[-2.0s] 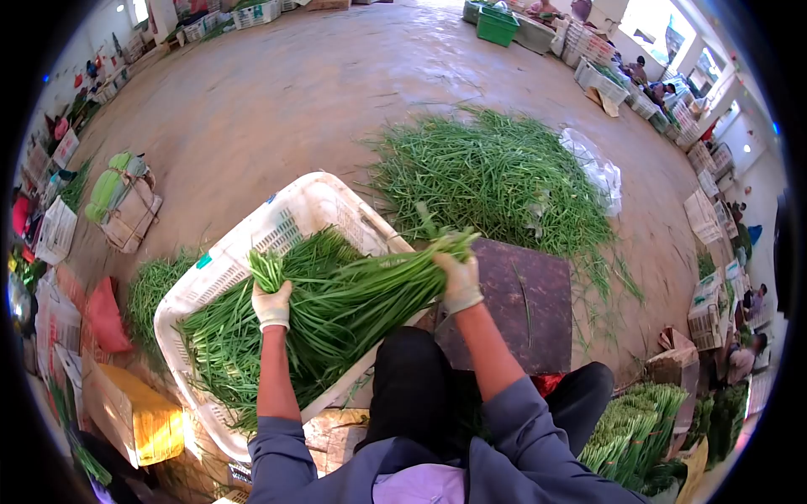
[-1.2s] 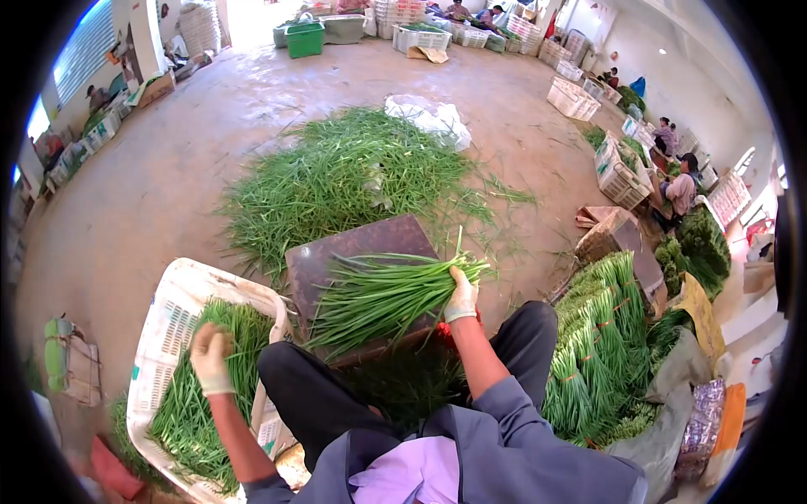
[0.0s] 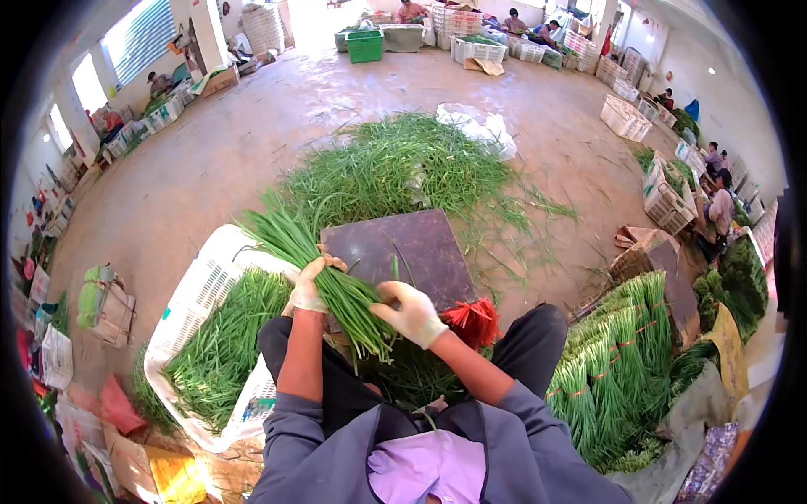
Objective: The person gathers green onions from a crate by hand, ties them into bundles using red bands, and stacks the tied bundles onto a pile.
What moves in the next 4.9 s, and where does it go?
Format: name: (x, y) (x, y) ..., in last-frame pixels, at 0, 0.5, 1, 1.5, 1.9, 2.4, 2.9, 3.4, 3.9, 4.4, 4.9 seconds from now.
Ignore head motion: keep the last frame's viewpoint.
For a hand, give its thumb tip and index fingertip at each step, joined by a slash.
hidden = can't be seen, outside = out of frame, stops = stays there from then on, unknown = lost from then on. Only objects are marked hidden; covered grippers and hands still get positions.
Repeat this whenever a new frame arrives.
bunch of green onions: (323, 277) (304, 267) (328, 267) (296, 281) (294, 277) (305, 282) (292, 279) (300, 282) (308, 289) (302, 292) (299, 291)
left hand: (320, 257)/(321, 244) (316, 263)/(317, 252) (338, 277)/(342, 260) (258, 255)/(268, 255) (263, 255)/(274, 253) (285, 252)/(292, 247) (256, 253)/(264, 254) (257, 257)/(264, 254) (275, 252)/(282, 245) stops
right hand: (375, 304)/(381, 287) (387, 339)/(393, 333) (351, 302)/(352, 278) (392, 334)/(394, 332) (375, 312)/(372, 304) (355, 315)/(342, 285) (411, 377)/(406, 370) (365, 323)/(367, 311) (378, 296)/(385, 277) (394, 317)/(393, 304) (372, 326)/(370, 320)

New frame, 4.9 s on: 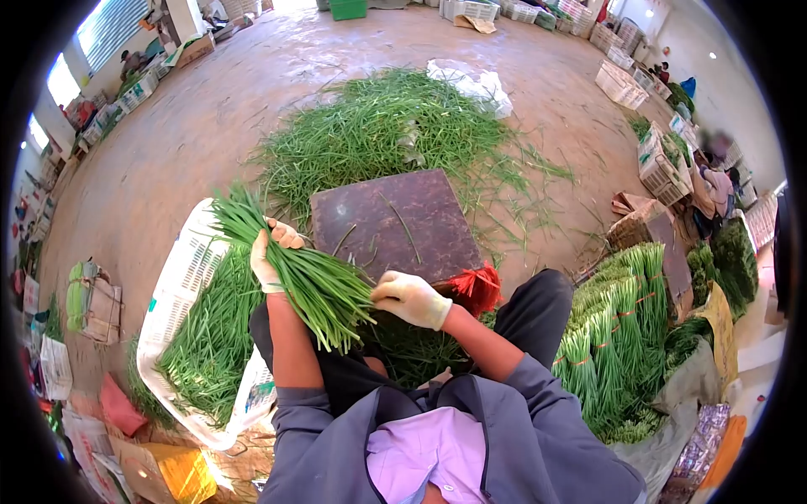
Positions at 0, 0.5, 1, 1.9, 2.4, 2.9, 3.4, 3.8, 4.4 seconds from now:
bunch of green onions: (295, 271) (297, 264) (302, 260) (308, 254) (430, 226) (357, 260) (312, 245) (322, 254) (291, 255)
left hand: (260, 231)/(269, 222) (262, 229)/(270, 224) (252, 234)/(259, 225) (281, 221)/(288, 221) (396, 268)/(385, 212) (348, 240)/(342, 222) (291, 228)/(279, 219) (310, 232)/(299, 227) (252, 239)/(262, 241)
right hand: (380, 305)/(377, 299) (376, 309)/(370, 303) (377, 276)/(369, 275) (401, 284)/(416, 227) (432, 280)/(412, 256) (421, 303)/(394, 309) (418, 297)/(411, 302) (392, 273)/(390, 281) (401, 275)/(409, 250)

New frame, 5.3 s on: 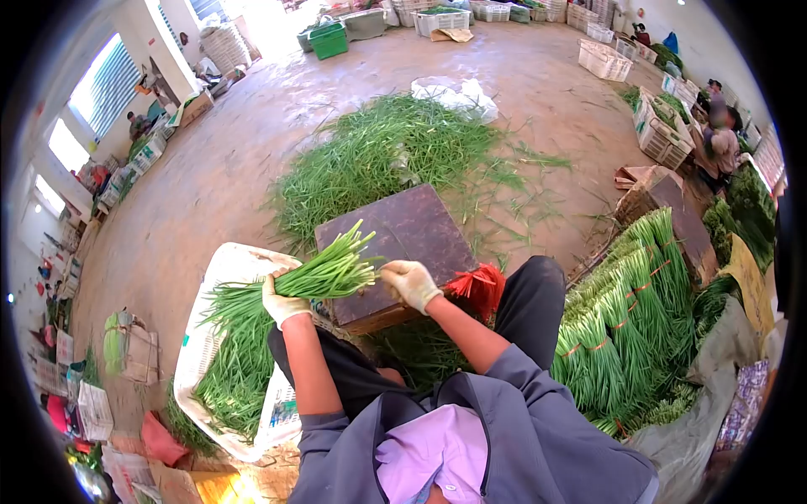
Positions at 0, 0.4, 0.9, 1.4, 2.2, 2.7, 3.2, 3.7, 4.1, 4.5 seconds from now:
bunch of green onions: (296, 283) (290, 283) (303, 281) (316, 279) (285, 282) (312, 291) (321, 262) (424, 252) (362, 314) (356, 205)
left hand: (265, 276)/(273, 276) (259, 282)/(267, 280) (273, 278)/(282, 275) (289, 272)/(299, 269) (251, 281)/(262, 269) (283, 263)/(294, 244) (340, 251)/(346, 234) (402, 295)/(407, 305) (369, 308)/(369, 311) (361, 246)/(323, 236)
right hand: (382, 273)/(379, 274) (427, 249)/(425, 247) (374, 270)/(373, 275) (378, 269)/(377, 278) (395, 279)/(392, 280) (367, 264)/(353, 277) (348, 335)/(347, 300) (414, 296)/(419, 301) (402, 350)/(404, 333) (380, 276)/(390, 247)

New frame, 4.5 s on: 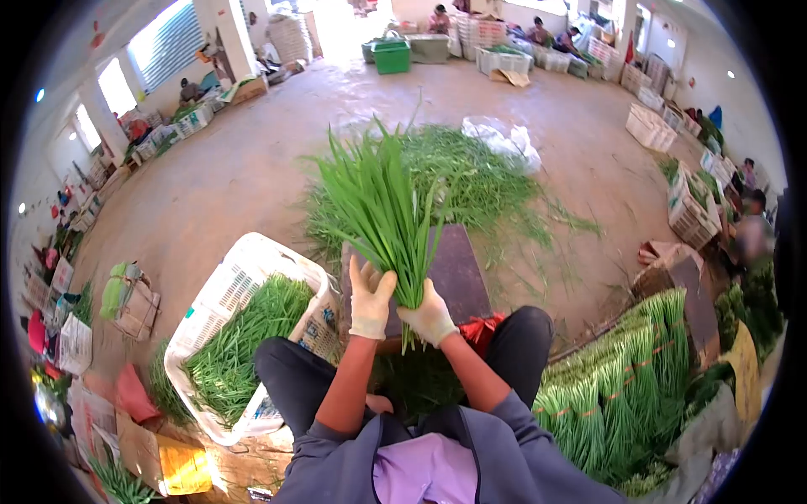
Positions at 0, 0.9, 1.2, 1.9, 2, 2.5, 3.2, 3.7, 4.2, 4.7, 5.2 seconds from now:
bunch of green onions: (393, 233) (398, 306) (397, 307) (390, 305) (391, 304) (407, 294) (404, 295) (406, 297) (409, 295) (421, 293) (412, 297)
left hand: (391, 275)/(356, 255) (418, 338)/(426, 335) (413, 337)/(424, 334) (415, 339)/(420, 338) (419, 340)/(421, 337) (418, 336)/(416, 319) (418, 335)/(412, 319) (419, 338)/(414, 321) (416, 336)/(414, 321) (404, 324)/(417, 326) (421, 337)/(416, 322)
right hand: (401, 306)/(417, 280) (424, 325)/(433, 324) (425, 319)/(427, 323) (494, 273)/(496, 271) (502, 265)/(496, 266) (425, 316)/(419, 315) (420, 317)/(422, 316) (419, 321)/(424, 317) (428, 311)/(428, 312) (422, 322)/(421, 324) (448, 271)/(436, 277)

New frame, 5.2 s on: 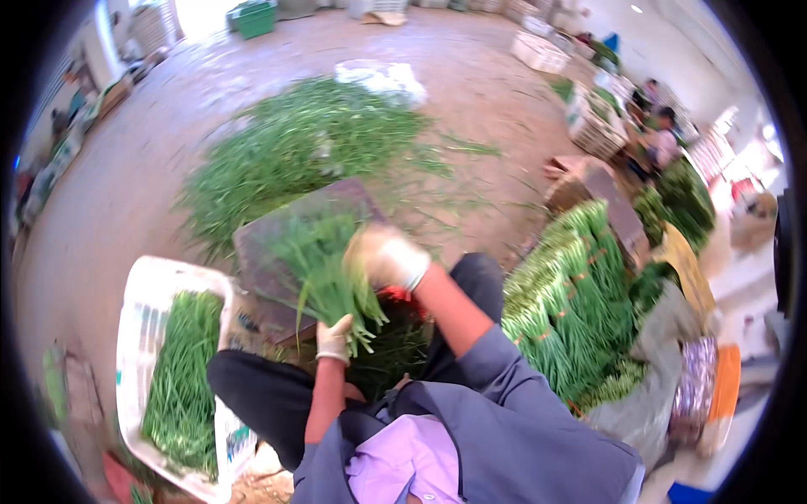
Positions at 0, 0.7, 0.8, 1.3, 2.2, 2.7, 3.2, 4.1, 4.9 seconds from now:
left hand: (350, 316)/(338, 301) (343, 312)/(333, 302) (340, 308)/(332, 302) (336, 310)/(335, 305) (330, 308)/(329, 307) (329, 306)/(329, 303) (313, 298)/(333, 302) (327, 299)/(333, 300) (328, 298)/(336, 299)
right hand: (363, 243)/(349, 252) (302, 236)/(306, 232) (302, 247)/(304, 241) (317, 357)/(311, 354) (353, 321)/(356, 319) (319, 294)/(338, 283) (333, 294)/(333, 288) (321, 294)/(317, 290) (340, 251)/(327, 252)

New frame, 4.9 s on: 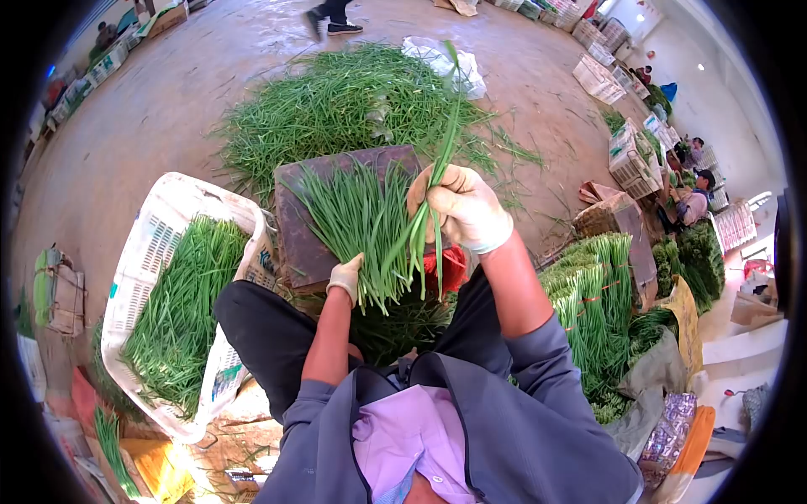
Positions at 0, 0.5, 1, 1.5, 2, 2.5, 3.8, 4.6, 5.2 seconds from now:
bunch of green onions: (359, 227) (362, 229) (361, 230) (360, 228) (360, 228) (358, 226) (365, 221) (356, 236) (389, 172)
left hand: (357, 254)/(364, 258) (361, 250)/(366, 258) (341, 242)/(359, 250) (352, 257)/(361, 257) (360, 258)/(360, 262) (358, 255)/(364, 258) (357, 266)/(356, 261) (366, 269)/(378, 273) (410, 283)/(390, 256)
right hand: (432, 197)/(416, 195) (393, 274)/(400, 284) (389, 247)/(389, 254) (359, 264)/(364, 255) (382, 250)/(382, 245) (378, 299)/(376, 300) (379, 264)/(402, 264) (384, 269)/(385, 275) (387, 232)/(397, 201)

